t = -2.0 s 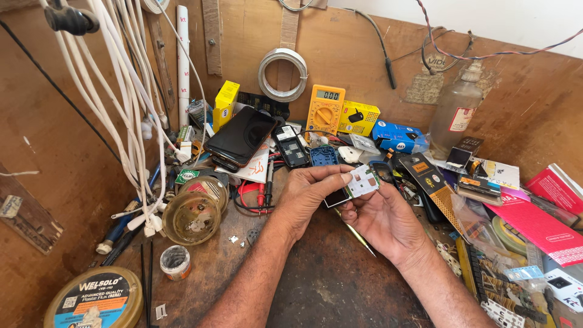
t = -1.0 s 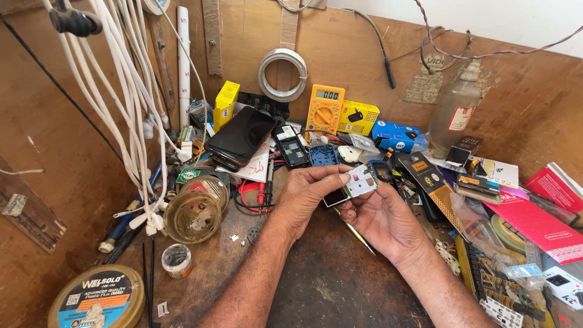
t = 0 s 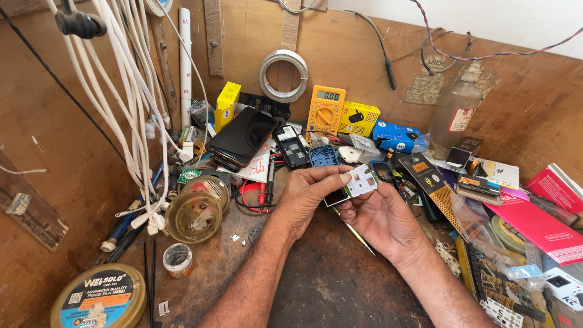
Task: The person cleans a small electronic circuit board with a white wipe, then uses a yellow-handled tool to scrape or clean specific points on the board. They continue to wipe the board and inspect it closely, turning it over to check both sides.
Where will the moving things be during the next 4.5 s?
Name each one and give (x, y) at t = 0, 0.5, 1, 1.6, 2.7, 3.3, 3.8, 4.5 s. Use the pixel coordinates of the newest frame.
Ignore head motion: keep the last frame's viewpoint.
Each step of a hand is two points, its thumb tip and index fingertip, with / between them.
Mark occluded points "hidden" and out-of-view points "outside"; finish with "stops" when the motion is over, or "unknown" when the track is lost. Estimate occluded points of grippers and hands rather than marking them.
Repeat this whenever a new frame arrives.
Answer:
small phone circuit board with screen: (351, 186) (351, 186) (350, 185) (349, 185) (349, 185) (356, 180) (351, 181) (332, 181)
thin yellow-handled tool: (353, 231) (353, 231) (353, 231) (353, 231) (353, 231) (353, 231) (353, 231) (365, 207)
left hand: (345, 178)/(351, 171) (345, 177)/(352, 171) (345, 177)/(352, 170) (345, 178)/(352, 170) (344, 178)/(352, 172) (335, 164)/(339, 151) (350, 195)/(345, 165) (334, 194)/(324, 169)
right hand: (381, 182)/(352, 179) (379, 181)/(352, 179) (378, 181)/(351, 179) (381, 182)/(352, 179) (380, 183)/(351, 179) (388, 178)/(359, 170) (383, 170)/(352, 172) (357, 207)/(363, 200)

